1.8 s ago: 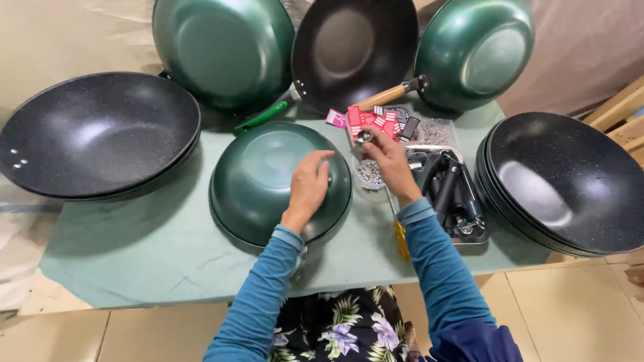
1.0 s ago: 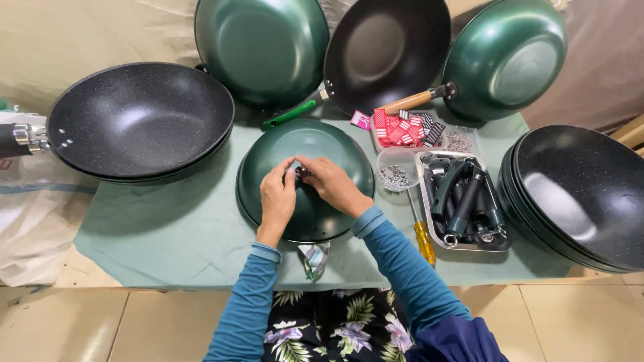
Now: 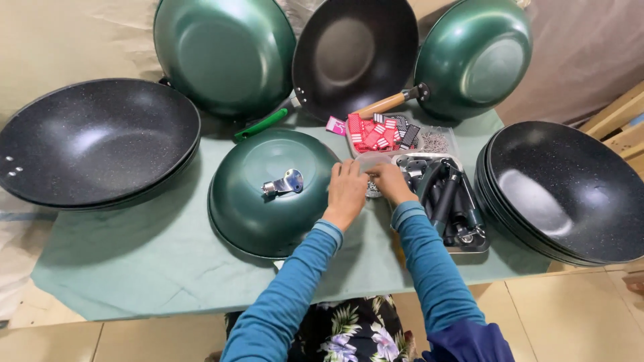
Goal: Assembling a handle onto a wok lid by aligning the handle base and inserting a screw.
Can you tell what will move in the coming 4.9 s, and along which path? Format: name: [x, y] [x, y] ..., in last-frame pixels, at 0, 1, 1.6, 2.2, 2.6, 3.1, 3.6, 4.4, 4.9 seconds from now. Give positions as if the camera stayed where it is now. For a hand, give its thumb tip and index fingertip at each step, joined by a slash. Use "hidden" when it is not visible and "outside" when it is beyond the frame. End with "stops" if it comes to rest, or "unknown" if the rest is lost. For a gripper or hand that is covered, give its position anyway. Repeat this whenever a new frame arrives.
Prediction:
chrome handle bracket: [284, 184] [284, 184] [284, 184] [284, 184] [284, 184] [284, 184] [284, 184] [289, 202] [306, 242]
small silver screw: hidden hidden hidden hidden hidden [371, 171] [328, 189] hidden hidden
left hand: [364, 180]/[362, 182] [362, 165]/[357, 163] [362, 165]/[358, 161] [363, 165]/[358, 161] [365, 171]/[358, 165] [366, 174]/[360, 171] [303, 187]/[304, 182] [291, 222]/[285, 209] [302, 272]/[291, 254]
right hand: [370, 174]/[362, 173] [370, 178]/[370, 180] [369, 176]/[368, 179] [368, 176]/[369, 180] [373, 168]/[371, 168] [376, 164]/[373, 158] [334, 177]/[325, 171] [306, 220]/[297, 217] [309, 247]/[308, 259]

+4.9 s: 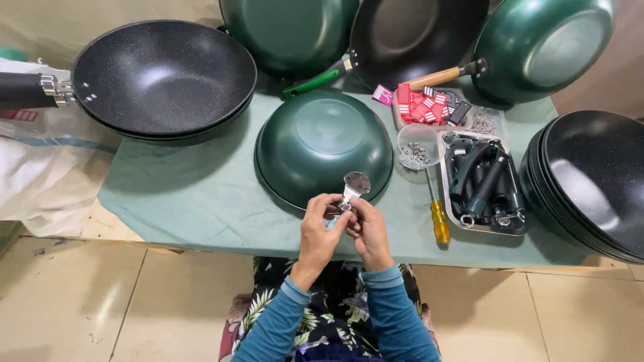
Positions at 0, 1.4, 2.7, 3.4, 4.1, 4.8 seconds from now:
green wok without handle: [324, 151] [321, 158] [328, 165] stops
chrome handle bracket: [352, 190] [341, 228] stops
left hand: [349, 214]/[340, 196] [313, 214]/[304, 204] [320, 214]/[346, 224] [338, 220]/[349, 230] [337, 219]/[351, 227] [337, 219]/[351, 225]
right hand: [353, 196]/[350, 207] [344, 233]/[344, 246] [352, 236]/[350, 251] [351, 236]/[354, 254] stops

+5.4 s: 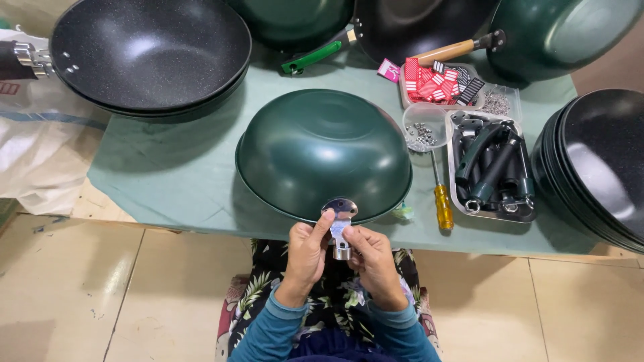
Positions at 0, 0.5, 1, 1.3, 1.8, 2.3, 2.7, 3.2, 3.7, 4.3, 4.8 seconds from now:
small silver screw: hidden hidden [373, 221] [373, 221] [357, 225] hidden hidden hidden hidden [339, 202] [341, 201]
left hand: [332, 212]/[349, 216] [331, 213]/[336, 218] [330, 212]/[333, 223] [332, 211]/[334, 226] [331, 211]/[333, 219] [332, 211]/[335, 224] [333, 210]/[337, 220] [333, 207]/[336, 214] [333, 205]/[336, 206] [330, 209]/[337, 228] [331, 209]/[340, 220]
right hand: [346, 229]/[351, 253] [392, 213]/[374, 215] [375, 230]/[378, 203] [375, 226]/[377, 208] [366, 222]/[367, 213] [349, 217]/[357, 212] [353, 208]/[353, 198] [358, 211]/[356, 200] [374, 285]/[369, 271] [376, 234]/[369, 221] [367, 197]/[360, 186]

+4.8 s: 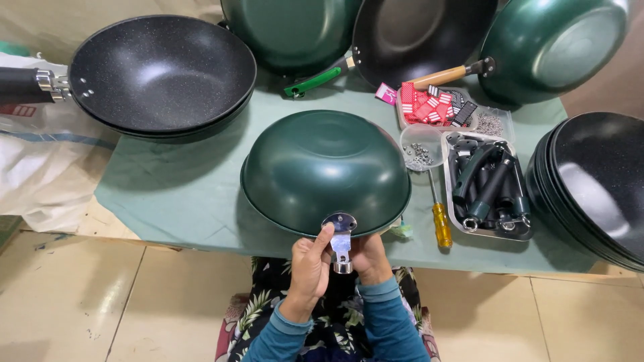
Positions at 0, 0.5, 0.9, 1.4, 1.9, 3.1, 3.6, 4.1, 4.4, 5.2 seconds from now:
small silver nut: hidden hidden hidden [386, 229] [341, 220] stops
right hand: [366, 215]/[358, 204] [384, 238]/[387, 217] [422, 236]/[416, 223] [391, 241]/[388, 225] [350, 223]/[345, 214] [340, 222]/[344, 212] [345, 222]/[349, 216] [339, 225]/[349, 214] [368, 223]/[343, 217] [380, 225]/[352, 231]

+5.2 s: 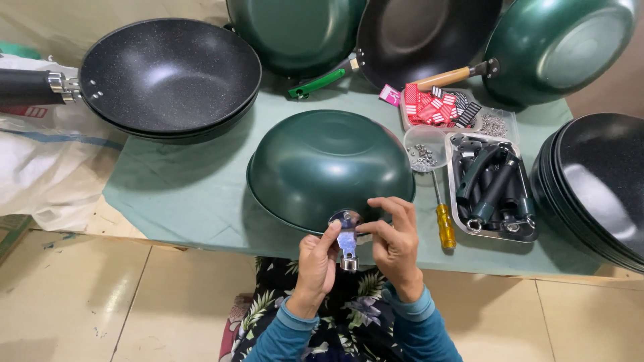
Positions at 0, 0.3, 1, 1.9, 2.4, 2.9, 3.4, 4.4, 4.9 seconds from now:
green wok without handle: [331, 172] [330, 171] [331, 171] [332, 170] [329, 165] [327, 156] [324, 156] [316, 160] [316, 160]
chrome handle bracket: [346, 238] [346, 238] [345, 241] [346, 239] [340, 235] [332, 226] [324, 228] [317, 220] [317, 220]
left hand: [342, 222]/[348, 222] [341, 224]/[346, 221] [341, 226]/[346, 225] [343, 222]/[348, 220] [336, 220]/[341, 220] [328, 215]/[332, 216] [321, 221]/[319, 221] [394, 170]/[406, 167] [416, 143]/[412, 144]
right hand: [384, 221]/[356, 226] [382, 221]/[353, 228] [352, 216]/[347, 212] [349, 214]/[352, 211] [343, 208]/[347, 209] [333, 206]/[339, 206] [326, 210]/[330, 210] [427, 168]/[429, 166] [432, 149]/[427, 151]

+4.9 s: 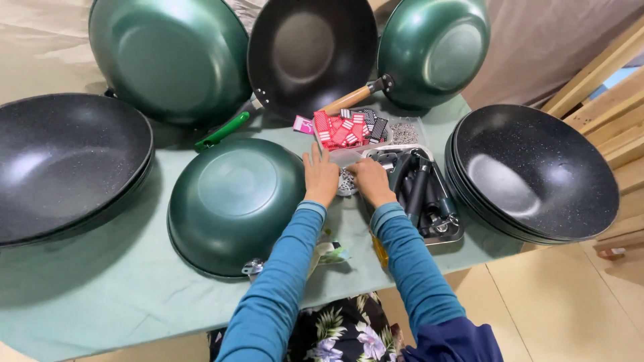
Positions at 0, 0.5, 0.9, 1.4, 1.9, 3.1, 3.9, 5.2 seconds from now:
green wok without handle: [240, 207] [240, 207] [240, 207] [240, 207] [240, 207] [240, 207] [240, 207] [234, 237]
chrome handle bracket: [254, 269] [254, 269] [254, 269] [254, 269] [254, 269] [254, 269] [261, 285] [262, 304]
left hand: [335, 170]/[333, 171] [328, 167]/[326, 168] [329, 166]/[327, 167] [333, 168]/[326, 162] [320, 221]/[314, 219] [270, 284]/[274, 274] [226, 292]/[239, 288] [244, 309]/[236, 295]
right hand: [354, 172]/[350, 174] [341, 164]/[342, 171] [342, 165]/[342, 171] [342, 160]/[349, 161] [321, 201]/[316, 202] [274, 283]/[274, 278] [280, 278]/[280, 275] [276, 298]/[288, 306]

